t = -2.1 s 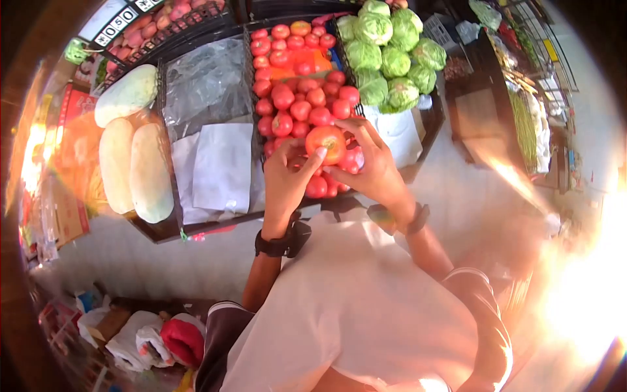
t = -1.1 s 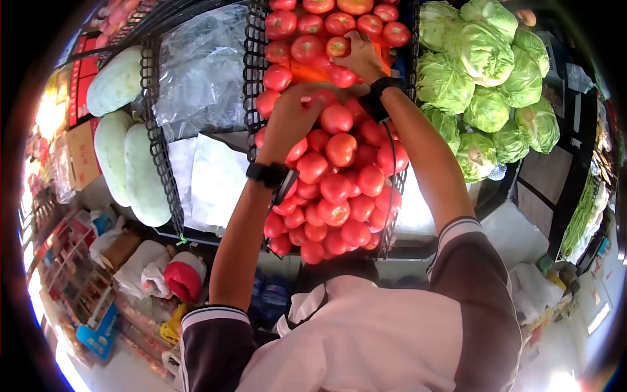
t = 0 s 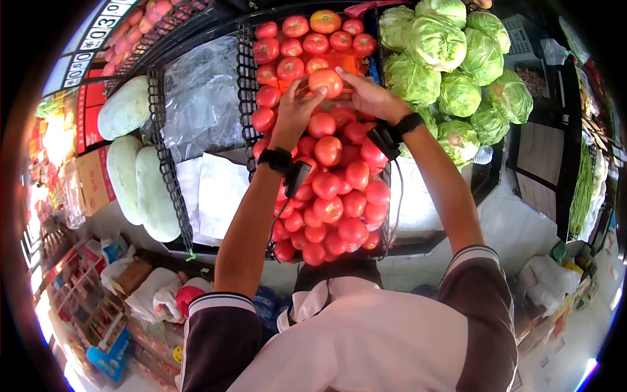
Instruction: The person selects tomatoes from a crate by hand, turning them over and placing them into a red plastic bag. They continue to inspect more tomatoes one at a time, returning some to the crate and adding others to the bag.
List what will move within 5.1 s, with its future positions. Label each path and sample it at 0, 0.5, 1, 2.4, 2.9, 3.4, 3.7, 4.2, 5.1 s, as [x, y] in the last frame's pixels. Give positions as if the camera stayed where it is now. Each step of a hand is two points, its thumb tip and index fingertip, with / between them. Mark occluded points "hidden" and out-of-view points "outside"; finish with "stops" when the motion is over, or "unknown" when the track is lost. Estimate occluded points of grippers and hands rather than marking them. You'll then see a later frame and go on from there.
red tomato: [325, 83] [335, 86] [342, 62] stops
red tomato: hidden hidden hidden [309, 113] [327, 115] [325, 277] [305, 311] [286, 296] hidden
left hand: [325, 92]/[317, 79] [331, 98]/[323, 78] [320, 80]/[318, 79] [328, 131]/[310, 110] [334, 138]/[317, 112] [306, 342]/[279, 326] [282, 370]/[273, 343] [276, 354]/[252, 335] [337, 149]/[329, 135]
right hand: [338, 70]/[323, 80] [339, 97]/[342, 75] [343, 62]/[349, 66] [336, 70]/[349, 68] [340, 117]/[342, 102] [299, 364]/[312, 334] [285, 368]/[281, 378] [281, 359]/[271, 369] [361, 70]/[362, 57]

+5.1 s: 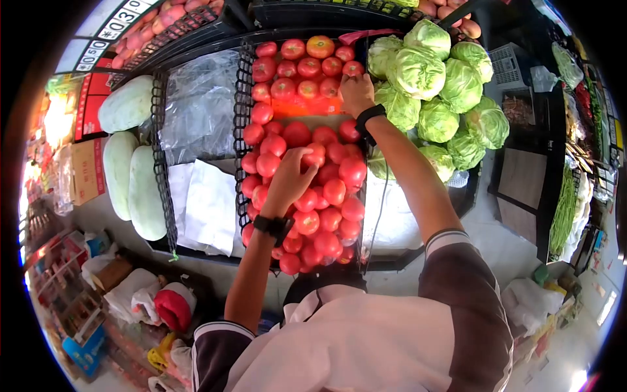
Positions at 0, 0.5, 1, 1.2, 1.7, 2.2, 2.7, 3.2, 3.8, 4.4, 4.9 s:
red tomato: [254, 134] [254, 134] [254, 134] [254, 134] [254, 134] [254, 134] [252, 134] [245, 143] [227, 198] [256, 142] [284, 111]
left hand: [316, 166]/[310, 153] [287, 161]/[282, 148] [273, 175]/[261, 150] [272, 174]/[258, 150] [269, 173]/[251, 150] [268, 174]/[252, 152] [268, 172]/[250, 151] [224, 168]/[235, 164] [227, 223]/[207, 193] [240, 156]/[242, 142] [262, 144]/[260, 137]
right hand: [347, 95]/[349, 84] [350, 86]/[348, 82] [297, 145]/[297, 135] [280, 150]/[283, 141] [247, 118]/[268, 114] [259, 113]/[263, 111] [250, 147]/[250, 123] [243, 164]/[247, 128] [226, 218]/[233, 182] [257, 148]/[268, 133] [279, 114]/[290, 107]

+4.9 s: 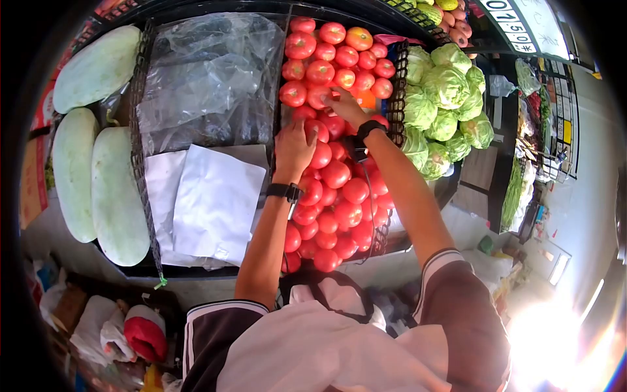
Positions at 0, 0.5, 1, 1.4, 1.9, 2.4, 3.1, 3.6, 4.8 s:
red tomato: [305, 114] [305, 114] [297, 119] [295, 112] [336, 104] [387, 224] [400, 214] [353, 103] [348, 95]
left hand: [316, 129]/[307, 121] [319, 130]/[308, 118] [313, 137]/[306, 125] [308, 134]/[303, 128] [317, 134]/[302, 115] [376, 237]/[372, 190] [382, 216]/[374, 183] [349, 137]/[341, 122] [350, 131]/[345, 124]
right hand: [321, 98]/[327, 92] [325, 98]/[334, 89] [295, 118]/[311, 110] [294, 122]/[308, 109] [345, 105]/[352, 100] [405, 216]/[383, 178] [391, 222]/[409, 187] [354, 102]/[355, 96] [350, 97]/[358, 92]

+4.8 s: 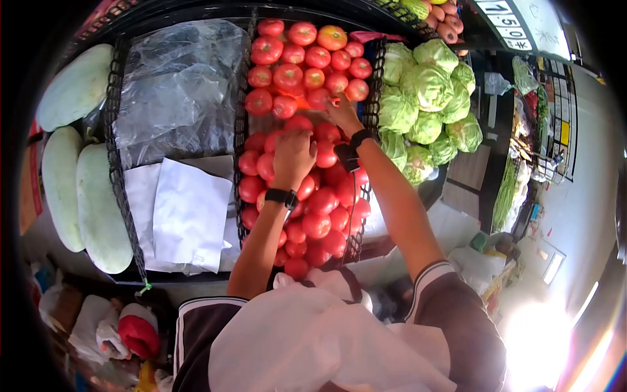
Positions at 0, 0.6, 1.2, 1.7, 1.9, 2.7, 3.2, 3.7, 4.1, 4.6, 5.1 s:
large red tomato: [299, 125] [299, 125] [301, 126] [303, 125] [316, 126] [336, 306] [347, 319] [372, 245] [374, 141] [343, 106] [345, 107]
left hand: [314, 142]/[310, 134] [313, 141]/[309, 133] [280, 138]/[284, 130] [270, 164]/[273, 154] [268, 174]/[269, 163] [339, 331]/[321, 293] [346, 342]/[335, 310] [361, 270]/[356, 237] [332, 145]/[330, 125] [311, 119]/[314, 113] [308, 118]/[312, 110]
right hand: [321, 101]/[332, 95] [310, 102]/[322, 96] [293, 137]/[311, 125] [296, 132]/[311, 113] [306, 133]/[335, 114] [355, 324]/[363, 292] [355, 339]/[381, 302] [379, 277]/[373, 223] [373, 153]/[381, 127] [335, 120]/[358, 95] [347, 118]/[359, 98]

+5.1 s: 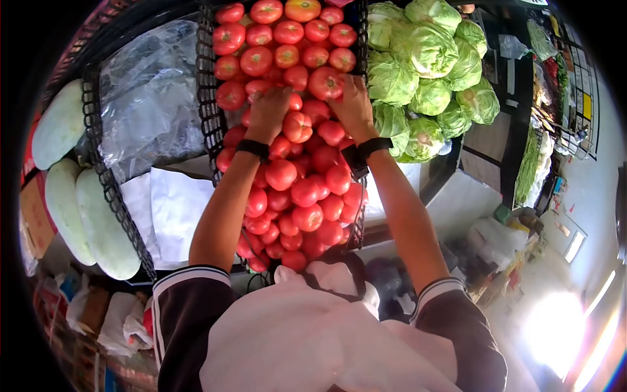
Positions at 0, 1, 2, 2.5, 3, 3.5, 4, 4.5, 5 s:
red tomato: hidden [348, 80] [350, 92] [351, 112] [354, 109] [357, 106] [347, 211] [357, 252] [351, 228]
left hand: [284, 102]/[288, 93] [289, 97]/[289, 67] [318, 109]/[310, 84] [343, 135]/[338, 116] [323, 108]/[325, 88] [328, 119]/[325, 99] [292, 215]/[288, 191] [288, 211]/[288, 191] [250, 103]/[246, 86]
right hand: [328, 96]/[340, 71] [335, 85]/[355, 73] [344, 106]/[358, 81] [348, 127]/[359, 100] [353, 84]/[349, 71] [351, 121]/[363, 92] [336, 235]/[352, 211] [349, 282]/[371, 267] [343, 260]/[366, 238]

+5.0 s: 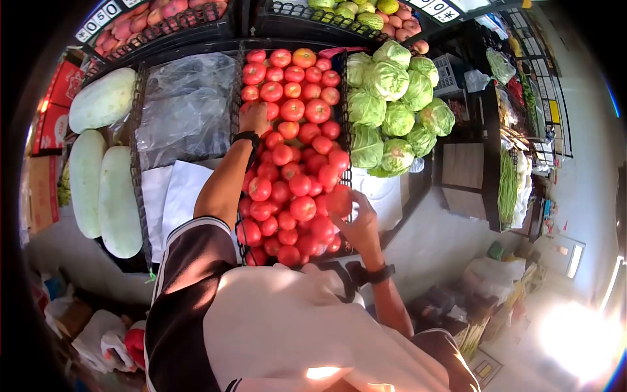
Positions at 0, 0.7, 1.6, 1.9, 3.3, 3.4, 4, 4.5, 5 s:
red tomato: [339, 201] [298, 111] [293, 113] [305, 109] [332, 114] [332, 121] [288, 223] [326, 215] [353, 72]
left hand: [266, 118]/[264, 106] [274, 118]/[269, 95] [274, 117]/[274, 99] [269, 117]/[267, 98] [255, 120]/[253, 107] [254, 126]/[254, 114] [289, 231]/[282, 211] [308, 249]/[303, 227] [273, 246]/[266, 235]
right hand: [332, 214]/[350, 193] [289, 116]/[306, 109] [284, 117]/[302, 108] [299, 109]/[314, 105] [329, 121]/[336, 106] [328, 130]/[339, 110] [290, 238]/[293, 207] [323, 229]/[323, 207] [353, 81]/[357, 63]

